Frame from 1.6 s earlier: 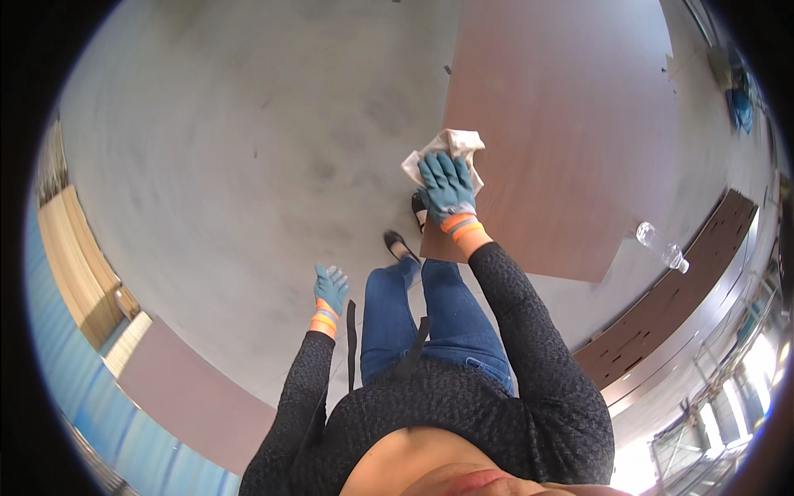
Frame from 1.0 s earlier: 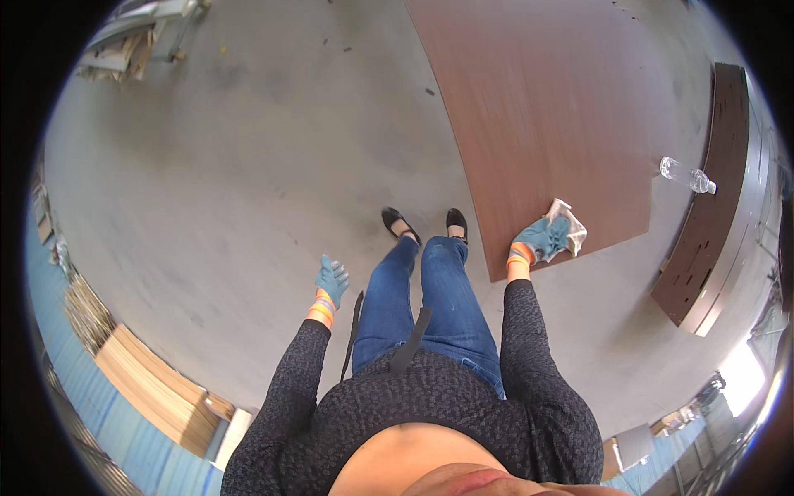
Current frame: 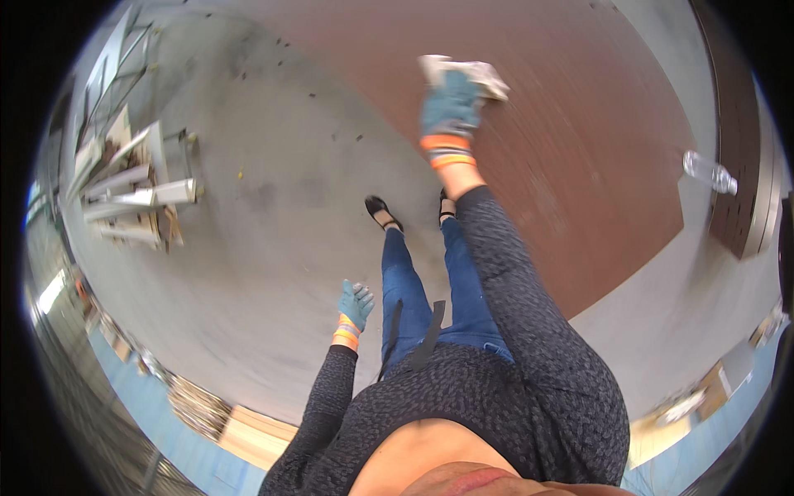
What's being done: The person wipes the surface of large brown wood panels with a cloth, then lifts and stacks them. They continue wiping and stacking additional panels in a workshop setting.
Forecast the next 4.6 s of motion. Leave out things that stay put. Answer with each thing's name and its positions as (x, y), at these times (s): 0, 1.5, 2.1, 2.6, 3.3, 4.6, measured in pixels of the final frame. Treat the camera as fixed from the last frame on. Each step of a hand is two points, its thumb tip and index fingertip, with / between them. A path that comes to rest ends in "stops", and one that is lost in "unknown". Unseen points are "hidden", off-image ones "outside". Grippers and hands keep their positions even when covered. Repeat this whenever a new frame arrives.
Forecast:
white wiping cloth: (464, 77) (494, 105) (581, 241) (569, 315) (561, 309) (559, 255)
left hand: (342, 281)/(360, 285) (320, 204)/(322, 217) (336, 206)/(335, 217) (455, 229)/(451, 228) (492, 247)/(482, 244) (564, 256)/(562, 255)
right hand: (436, 87)/(433, 72) (464, 117)/(472, 106) (558, 226)/(572, 224) (580, 322)/(580, 313) (556, 301)/(563, 303) (556, 276)/(553, 252)

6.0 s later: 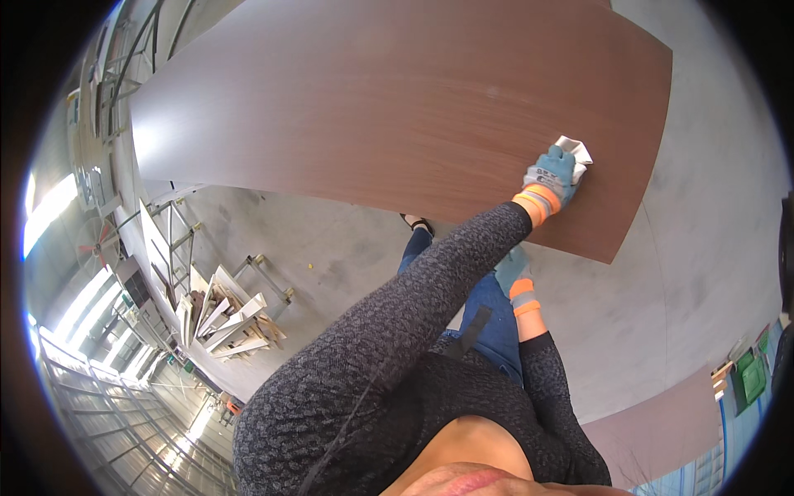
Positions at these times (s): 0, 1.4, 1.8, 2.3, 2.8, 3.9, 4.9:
white wiping cloth: (572, 156) (249, 151) (279, 138) (610, 139) (441, 67) (510, 270) (452, 29)
left hand: (577, 173)/(565, 159) (261, 148)/(252, 146) (297, 128)/(279, 126) (604, 163)/(605, 139) (459, 94)/(454, 70) (502, 277)/(512, 273) (458, 32)/(446, 28)
right hand: (490, 250)/(492, 241) (452, 218)/(455, 212) (461, 211)/(464, 204) (548, 230)/(546, 225) (561, 230)/(555, 227) (631, 88)/(628, 87) (591, 36)/(598, 45)

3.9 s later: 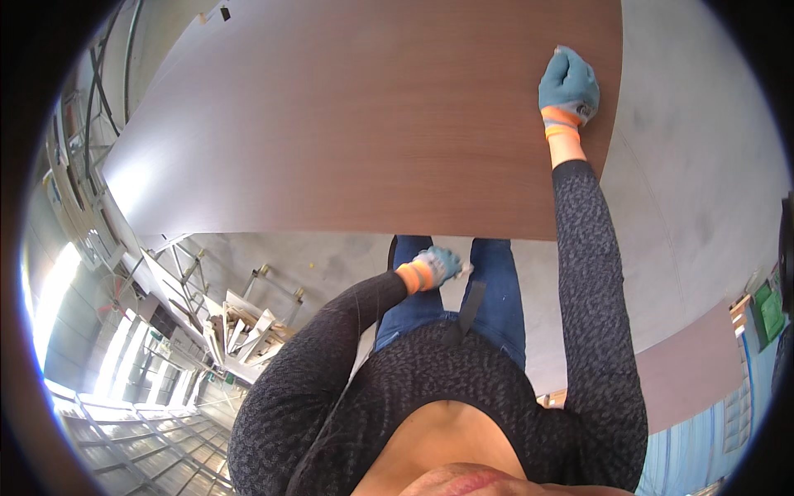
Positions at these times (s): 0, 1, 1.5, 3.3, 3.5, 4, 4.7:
white wiping cloth: (462, 268) (330, 54) (333, 52) (245, 82) outside outside (575, 2)
left hand: (453, 276)/(463, 270) (336, 55)/(325, 55) (340, 55)/(327, 54) (260, 81)/(252, 72) (540, 10)/(538, 3) (632, 35)/(631, 23) (569, 29)/(573, 28)
right hand: (560, 55)/(558, 53) (497, 1)/(512, 8) outside (451, 185)/(447, 185) (505, 190)/(498, 190) (563, 209)/(554, 206) (563, 203)/(554, 201)

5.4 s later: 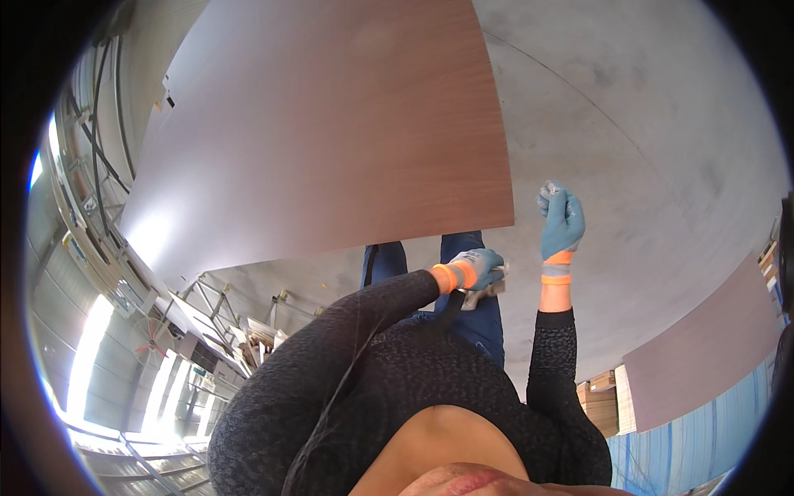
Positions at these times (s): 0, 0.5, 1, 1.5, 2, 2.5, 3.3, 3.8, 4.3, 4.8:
white wiping cloth: (484, 288) (415, 175) (396, 138) (323, 169) (229, 250) (384, 178) (216, 240) (200, 213) (196, 74) (281, 51)
left hand: (500, 270)/(499, 265) (392, 178)/(406, 169) (413, 235)/(403, 216) (344, 282)/(345, 279) (330, 293)/(336, 291) (336, 281)/(338, 279) (320, 280)/(329, 277) (321, 283)/(327, 281) (304, 269)/(313, 267) (294, 281)/(300, 279)
right hand: (557, 191)/(551, 184) (499, 174)/(496, 156) (399, 167)/(410, 126) (318, 198)/(306, 168) (236, 261)/(225, 255) (383, 199)/(379, 170) (233, 255)/(217, 248) (215, 228)/(200, 222) (206, 85)/(191, 70) (262, 56)/(281, 33)

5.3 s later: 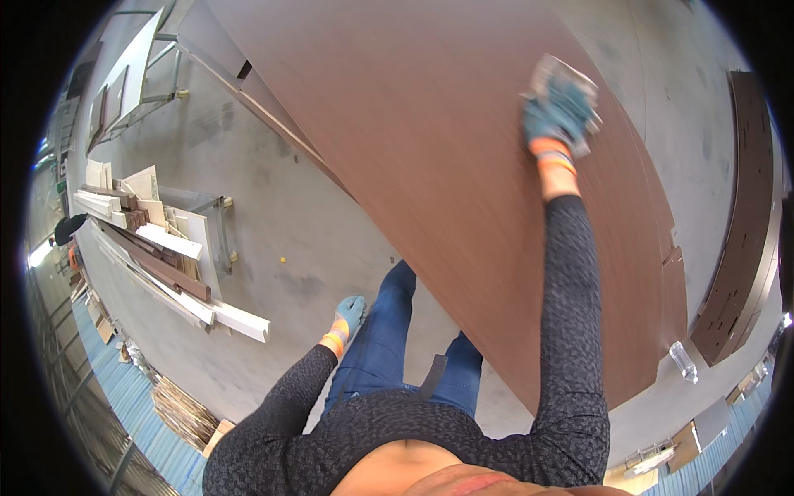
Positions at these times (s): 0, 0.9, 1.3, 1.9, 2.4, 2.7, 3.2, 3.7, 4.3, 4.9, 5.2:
white wiping cloth: (563, 93) (652, 269) (606, 411) (511, 394) (515, 370) (586, 361) (672, 317) stops
large brown wood panel: (471, 149) (471, 149) (471, 149) (471, 149) (471, 149) (471, 149) (471, 149) (516, 194) (496, 172) (517, 189) (507, 187)
left hand: (364, 297)/(368, 301) (404, 315)/(402, 318) (467, 350)/(462, 351) (456, 350)/(450, 345) (359, 309)/(355, 317) (365, 306)/(364, 309) (415, 312)/(412, 312) (411, 257)/(426, 263) (408, 243)/(416, 252) (401, 230)/(396, 238) (383, 210)/(403, 216)
right hand: (531, 99)/(554, 75) (638, 264)/(655, 256) (607, 407)/(612, 407) (532, 394)/(526, 385) (528, 366)/(523, 358) (599, 360)/(601, 352) (669, 308)/(684, 310) (652, 240)/(656, 236) (629, 270)/(640, 265) (567, 359)/(571, 354) (636, 294)/(639, 290)

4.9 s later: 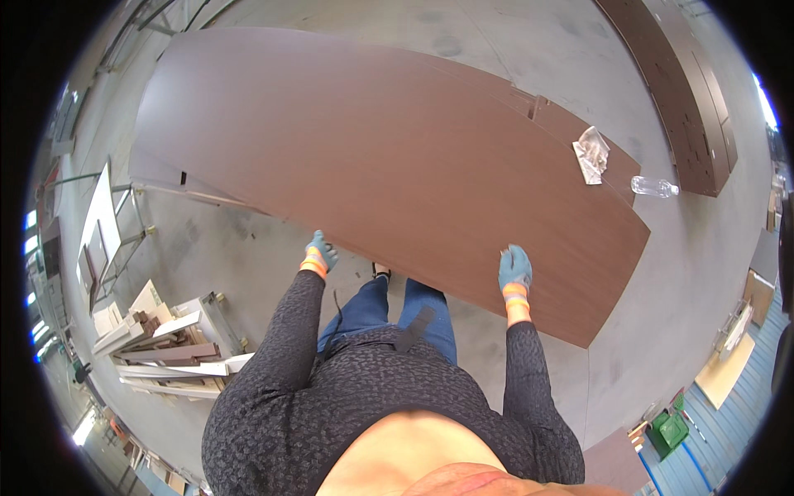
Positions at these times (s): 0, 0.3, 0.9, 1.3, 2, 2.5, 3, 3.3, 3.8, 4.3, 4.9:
large brown wood panel: (385, 155) (377, 164) (377, 166) (356, 168) (361, 163) (376, 144) (388, 134) (386, 136) (395, 117) (392, 119) (319, 135)
left hand: (315, 228)/(324, 241) (296, 221)/(317, 221) (302, 226)/(328, 228) (303, 229)/(328, 233) (304, 227)/(328, 229) (309, 225)/(335, 229) (315, 219)/(345, 216) (316, 216)/(344, 208) (308, 176)/(335, 156) (309, 162)/(345, 150) (200, 155)/(204, 154)
right hand: (506, 251)/(511, 246) (517, 154)/(523, 151) (511, 116)/(528, 115) (514, 112)/(532, 123) (522, 109)/(538, 122) (556, 105)/(578, 128) (612, 154)/(642, 178) (606, 213)/(648, 237) (623, 152)/(670, 177) (617, 147)/(663, 161) (595, 177)/(642, 187)

